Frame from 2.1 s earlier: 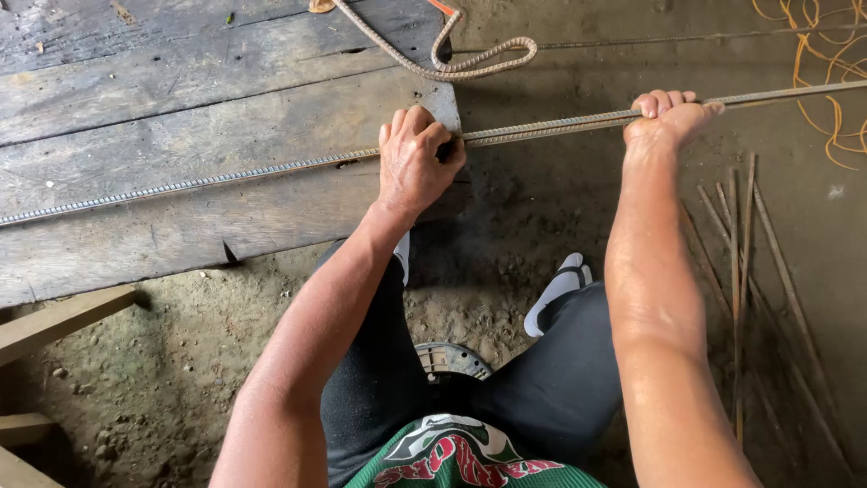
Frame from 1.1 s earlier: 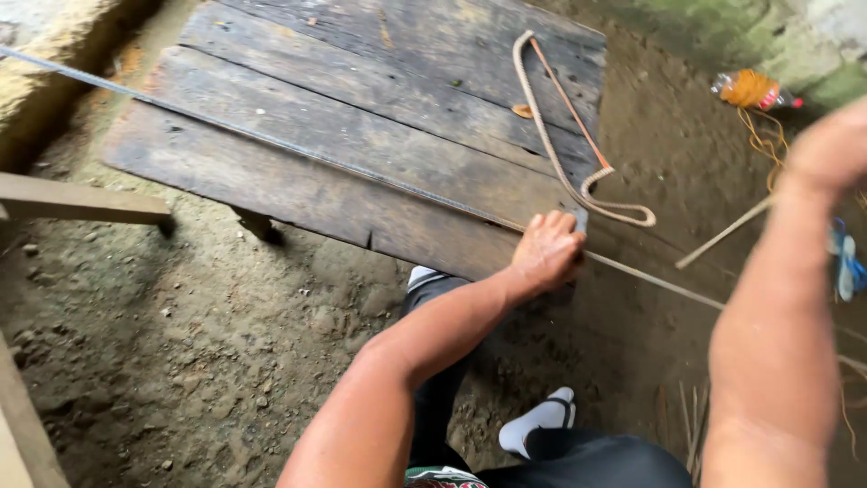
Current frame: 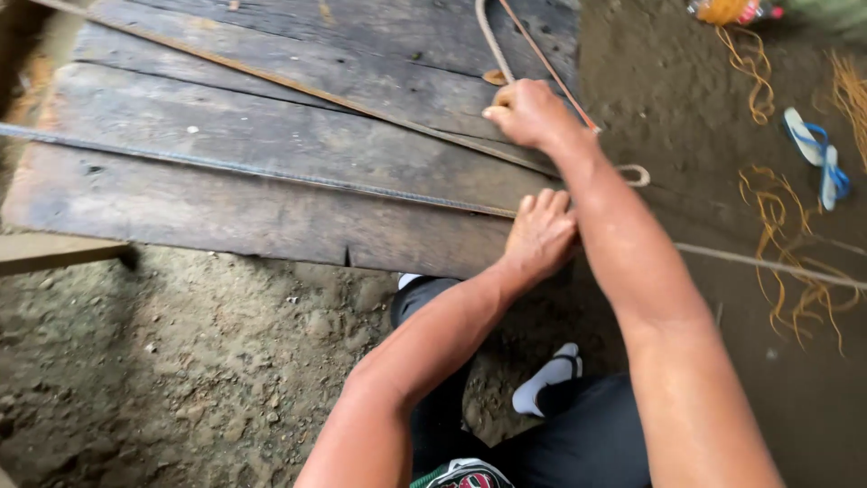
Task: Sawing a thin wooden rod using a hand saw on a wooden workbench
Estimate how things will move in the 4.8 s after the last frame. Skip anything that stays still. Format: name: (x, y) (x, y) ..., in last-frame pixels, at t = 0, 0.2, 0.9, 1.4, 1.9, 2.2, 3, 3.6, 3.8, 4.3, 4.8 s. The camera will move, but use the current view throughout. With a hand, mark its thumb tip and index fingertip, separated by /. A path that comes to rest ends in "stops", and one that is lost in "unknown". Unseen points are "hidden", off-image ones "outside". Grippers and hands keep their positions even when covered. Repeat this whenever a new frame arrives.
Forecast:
hacksaw with bent rebar frame: (531, 65) (551, 99) (573, 91) (713, 152) (671, 202) (629, 190) (606, 191) (677, 252) (635, 290) (651, 296) (604, 302)
long gray ribbed steel rod: (393, 195) (408, 201) (403, 201) (414, 205) (421, 204) (410, 205) (405, 204) (408, 202) (414, 205) (429, 209) (429, 207)
left hand: (573, 226)/(573, 221) (578, 238)/(570, 230) (575, 246)/(568, 233) (572, 246)/(563, 235) (572, 243)/(561, 234) (572, 241)/(562, 235) (569, 246)/(564, 236) (565, 247)/(561, 233) (567, 241)/(556, 231) stops
right hand: (485, 114)/(500, 120) (572, 132)/(586, 139) (593, 172)/(608, 154) (719, 193)/(702, 215) (672, 227)/(654, 239) (628, 200)/(620, 213) (606, 201)/(607, 204) (672, 318)/(638, 312) (615, 372)/(596, 373) (617, 386)/(598, 399) (584, 397)/(571, 415)

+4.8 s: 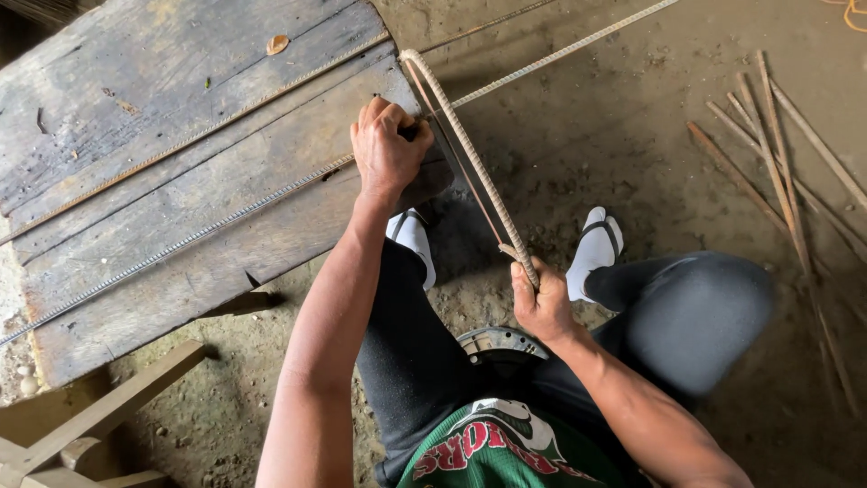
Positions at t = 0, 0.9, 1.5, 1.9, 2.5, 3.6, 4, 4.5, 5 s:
hacksaw with bent rebar frame: (471, 169) (472, 187) (450, 144) (454, 152) (453, 165) (448, 141) (450, 145) (493, 127) (488, 125)
long gray ribbed steel rod: (278, 195) (272, 194) (268, 197) (273, 198) (271, 195) (261, 200) (264, 202) (296, 184) (295, 188)
left hand: (425, 130)/(407, 130) (419, 126)/(404, 132) (423, 127)/(408, 128) (421, 126)/(407, 129) (419, 126)/(404, 129) (403, 135)/(393, 120) (333, 168)/(327, 164) (359, 153)/(356, 152) (347, 133)/(338, 132)
right hand: (517, 265)/(519, 286) (512, 284)/(503, 279) (494, 234)/(482, 240) (491, 243)/(484, 262) (486, 253)/(490, 281) (484, 225)/(482, 240) (490, 223)/(487, 232) (524, 214)/(512, 227) (523, 208)/(519, 228)

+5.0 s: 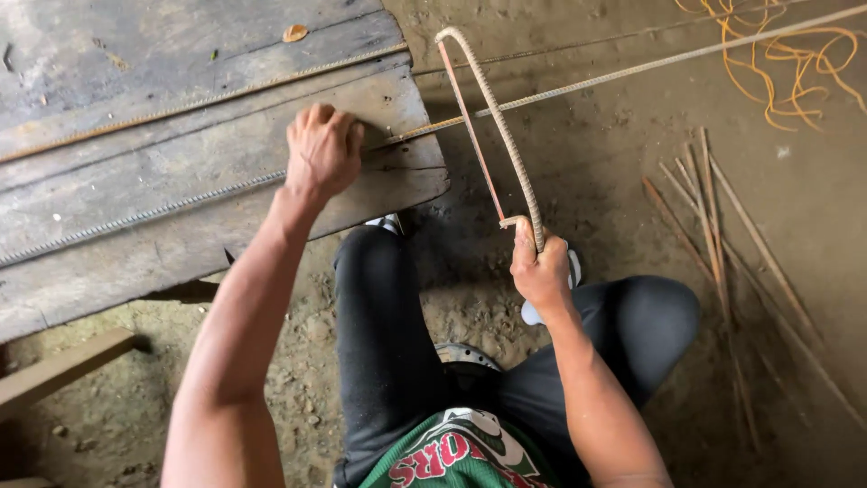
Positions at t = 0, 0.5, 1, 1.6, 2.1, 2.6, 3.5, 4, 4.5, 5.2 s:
hacksaw with bent rebar frame: (499, 144) (503, 157) (503, 153) (487, 161) (494, 146) (493, 173) (469, 108) (473, 119) (473, 134) (470, 135)
long gray ribbed steel rod: (298, 174) (298, 170) (306, 167) (299, 169) (314, 163) (304, 168) (302, 168) (302, 171) (308, 171) (313, 169)
left hand: (360, 129)/(350, 126) (368, 129)/(352, 122) (382, 145)/(354, 138) (363, 122)/(342, 129) (356, 105)/(345, 89) (352, 110)/(345, 91) (362, 112)/(350, 91) (361, 112)/(350, 96) (386, 128)/(372, 116) (379, 125)/(366, 127)
right hand: (521, 223)/(512, 242) (528, 251)/(546, 276) (525, 251)/(537, 277) (513, 255)/(523, 292) (536, 256)/(526, 264) (514, 267)/(499, 271) (497, 203)/(483, 206) (496, 203)/(486, 222) (487, 213)/(478, 226) (483, 214)/(472, 224)

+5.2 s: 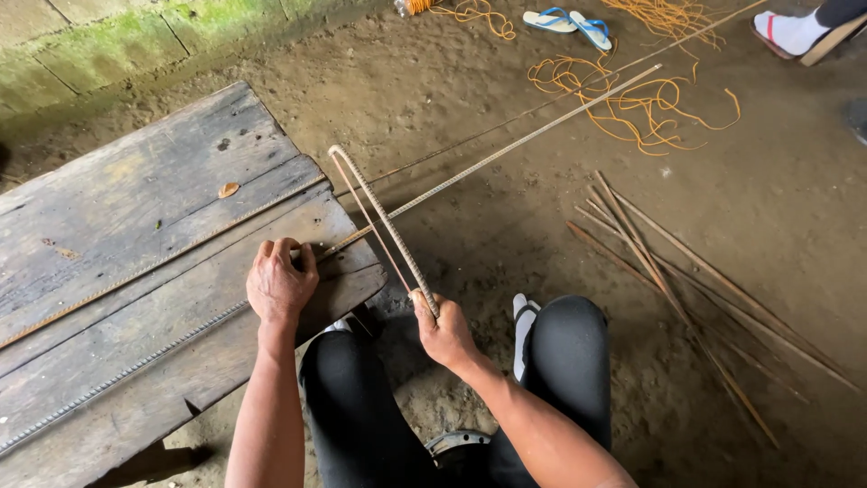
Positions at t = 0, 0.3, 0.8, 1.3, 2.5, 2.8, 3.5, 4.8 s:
hacksaw with bent rebar frame: (386, 233) (387, 232) (386, 231) (387, 229) (384, 229) (385, 227) (396, 218) (387, 228)
left hand: (307, 246)/(297, 251) (307, 246)/(295, 251) (305, 247)/(295, 252) (307, 244)/(295, 251) (284, 228)/(278, 233) (319, 260)/(314, 260) (325, 257)/(317, 257) (345, 250)/(309, 247)
right hand: (416, 295)/(412, 307) (418, 291)/(413, 303) (418, 297)/(413, 308) (429, 294)/(422, 310) (433, 290)/(431, 310) (430, 291)/(428, 307) (450, 294)/(465, 308) (443, 309)/(451, 316)

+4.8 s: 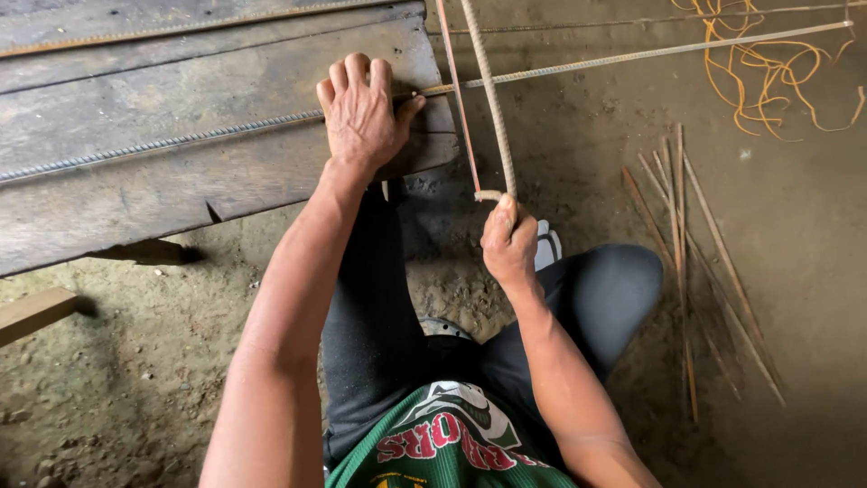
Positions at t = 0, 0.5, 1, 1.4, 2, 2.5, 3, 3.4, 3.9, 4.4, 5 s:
hacksaw with bent rebar frame: (480, 92) (486, 71) (509, 128) (493, 107) (479, 147) (478, 146) (475, 142) (479, 145) (475, 149) (483, 147) (482, 147)
left hand: (422, 100)/(381, 78) (406, 100)/(386, 99) (404, 96)/(385, 94) (404, 97)/(383, 96) (391, 98)/(377, 101) (384, 99)/(375, 98) (383, 100)/(376, 100) (383, 101)/(375, 100) (391, 97)/(381, 100) (398, 106)/(386, 99) (397, 106)/(387, 103)
right hand: (506, 210)/(509, 220) (537, 193)/(531, 181) (564, 247)/(553, 245) (519, 231)/(521, 222) (507, 255)/(490, 238) (498, 258)/(484, 237) (494, 259)/(484, 243) (495, 257)/(481, 249) (497, 249)/(492, 242) (503, 254)/(494, 274) (514, 260)/(487, 259)

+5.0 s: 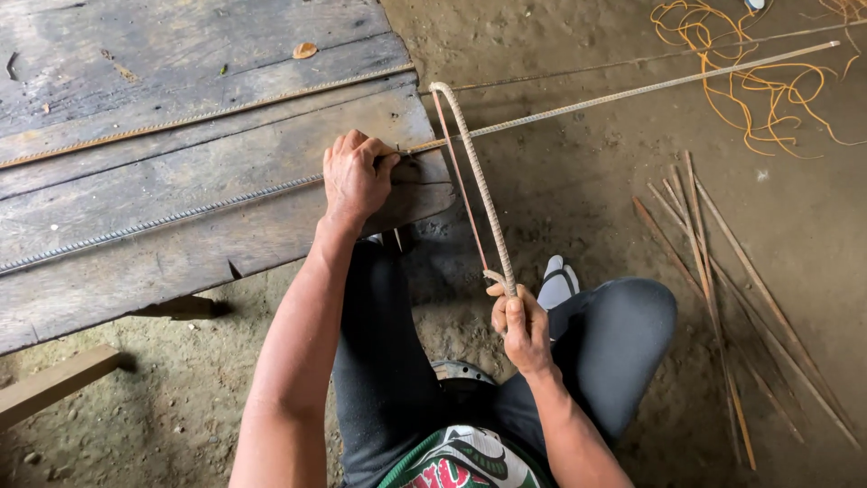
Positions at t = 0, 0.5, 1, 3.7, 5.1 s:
hacksaw with bent rebar frame: (475, 192) (482, 186) (479, 151) (456, 91) (471, 146)
left hand: (397, 162)/(387, 160) (357, 120)/(358, 124) (363, 115)/(346, 95) (359, 120)/(343, 99) (388, 124)/(377, 137)
right hand: (514, 297)/(490, 298) (520, 298)/(513, 311) (533, 265)/(527, 265) (492, 196)/(501, 219) (502, 237)/(511, 262)

